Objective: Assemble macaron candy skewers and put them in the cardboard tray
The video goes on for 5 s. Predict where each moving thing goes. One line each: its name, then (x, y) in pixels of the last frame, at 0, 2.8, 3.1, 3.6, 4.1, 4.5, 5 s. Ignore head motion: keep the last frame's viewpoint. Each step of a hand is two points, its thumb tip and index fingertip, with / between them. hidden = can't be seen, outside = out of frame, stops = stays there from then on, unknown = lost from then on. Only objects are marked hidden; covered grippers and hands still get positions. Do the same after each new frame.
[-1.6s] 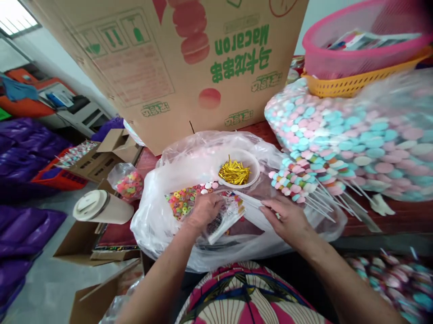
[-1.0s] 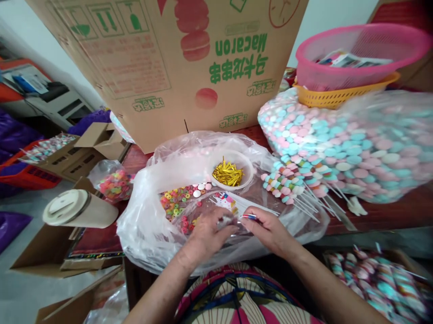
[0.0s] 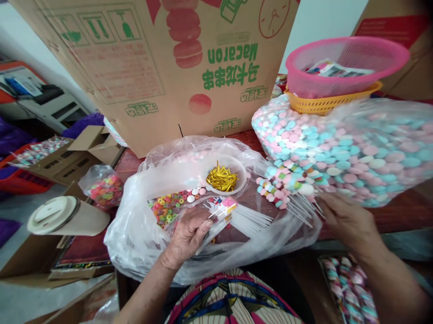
clear printed candy wrapper: (216, 219) (219, 236) (220, 234) (228, 245) (224, 238) (222, 233) (220, 232)
macaron candy skewer with white end: (298, 187) (240, 234) (241, 231) (242, 238) (242, 236) (240, 235) (239, 229)
left hand: (210, 225)/(217, 224) (229, 255)/(226, 226) (229, 253)/(227, 240) (247, 279)/(238, 257) (243, 254)/(247, 227) (223, 241)/(220, 236) (237, 248)/(229, 237)
right hand: (313, 203)/(304, 200) (266, 233)/(263, 240) (276, 226)/(262, 223) (278, 222)/(261, 218) (269, 235)/(256, 236) (278, 237)/(266, 239) (278, 225)/(261, 223)

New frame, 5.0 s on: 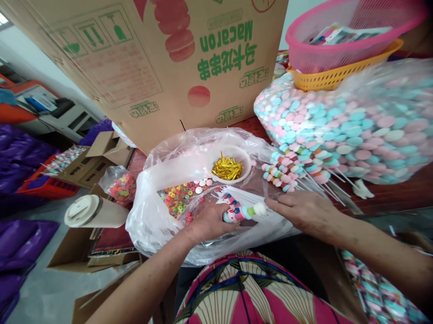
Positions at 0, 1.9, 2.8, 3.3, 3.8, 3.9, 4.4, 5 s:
clear printed candy wrapper: (228, 216) (232, 213) (238, 225) (239, 224) (233, 220) (233, 218) stops
macaron candy skewer with white end: (246, 212) (248, 214) (255, 225) (247, 223) (243, 218) (243, 215) (237, 204) (234, 202)
left hand: (245, 229)/(237, 220) (246, 219)/(232, 206) (250, 244)/(245, 226) (250, 237)/(244, 220) (244, 235)/(245, 212) (246, 232)/(244, 211) (229, 210)/(228, 186) (225, 207)/(226, 185)
right hand: (283, 206)/(267, 205) (283, 218)/(273, 223) unknown

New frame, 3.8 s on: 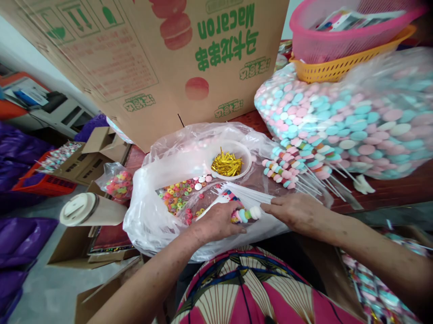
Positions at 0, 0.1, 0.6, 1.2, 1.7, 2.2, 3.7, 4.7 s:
clear printed candy wrapper: (233, 217) (233, 215) (234, 213) (232, 213) (232, 209) (237, 227) (231, 221) (229, 218)
macaron candy skewer with white end: (244, 215) (244, 212) (237, 201) (234, 199) (232, 202) (245, 217) (244, 218) (239, 213)
left hand: (245, 232)/(245, 209) (247, 229)/(245, 208) (229, 207)/(228, 183) (226, 204)/(227, 182) (227, 209)/(226, 191) (251, 261)/(261, 212) (248, 244)/(244, 234) (246, 239)/(249, 223)
right hand: (278, 209)/(269, 213) (272, 205)/(263, 206) (236, 210)/(229, 210) (232, 211)/(229, 212) (270, 189)/(271, 185) (271, 190)/(272, 198) (280, 200)/(279, 207) (268, 197)/(272, 204)

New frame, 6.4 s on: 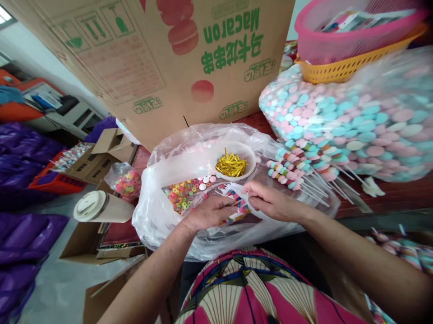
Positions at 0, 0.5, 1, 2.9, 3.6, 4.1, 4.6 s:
clear printed candy wrapper: (228, 211) (224, 213) (220, 207) (222, 231) (202, 221) (207, 219) (215, 216)
macaron candy skewer with white end: (229, 212) (219, 213) (215, 207) (221, 231) (202, 222) (207, 221) (215, 218)
gold twist tie: hidden hidden hidden hidden hidden (232, 164) (234, 186)
right hand: (252, 197)/(247, 197) (240, 197)/(237, 186) (251, 182)/(251, 188) (237, 219)/(235, 219) unknown

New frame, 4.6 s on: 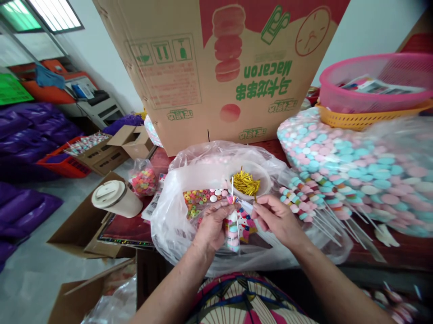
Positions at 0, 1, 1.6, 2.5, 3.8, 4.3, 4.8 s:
clear printed candy wrapper: (233, 228) (233, 239) (234, 249) (226, 236) (311, 197) hidden hidden
macaron candy skewer with white end: (233, 229) (233, 240) (234, 250) (224, 234) (312, 196) hidden hidden
gold twist tie: (253, 202) (232, 210) (243, 229) (224, 237) (308, 210) hidden hidden
left hand: (238, 207)/(235, 205) (238, 219)/(238, 224) (244, 231)/(244, 230) (204, 202)/(228, 217) unknown
right hand: (251, 205)/(253, 210) (239, 218)/(232, 198) (240, 231)/(237, 231) (234, 228)/(239, 239) (295, 221)/(304, 219) unknown

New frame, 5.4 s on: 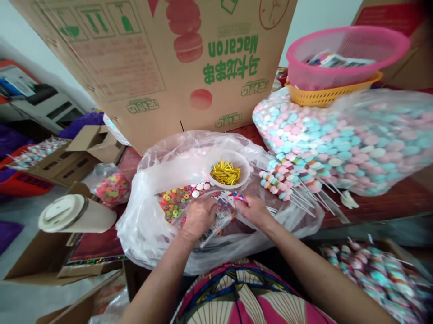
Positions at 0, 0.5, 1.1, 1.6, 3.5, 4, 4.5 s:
clear printed candy wrapper: (225, 210) (226, 210) (237, 210) (234, 207) (239, 214) (250, 224) (236, 223)
macaron candy skewer with pink end: hidden hidden hidden (281, 183) hidden (254, 223) (230, 224)
left hand: (215, 206)/(218, 208) (221, 213)/(221, 211) (238, 213)/(233, 222) (228, 210)/(228, 218) (246, 230)/(243, 214) (268, 243)/(258, 234) (247, 228)/(251, 219)
right hand: (236, 201)/(239, 206) (232, 211)/(231, 215) (244, 211)/(245, 215) (275, 185)/(276, 197) unknown

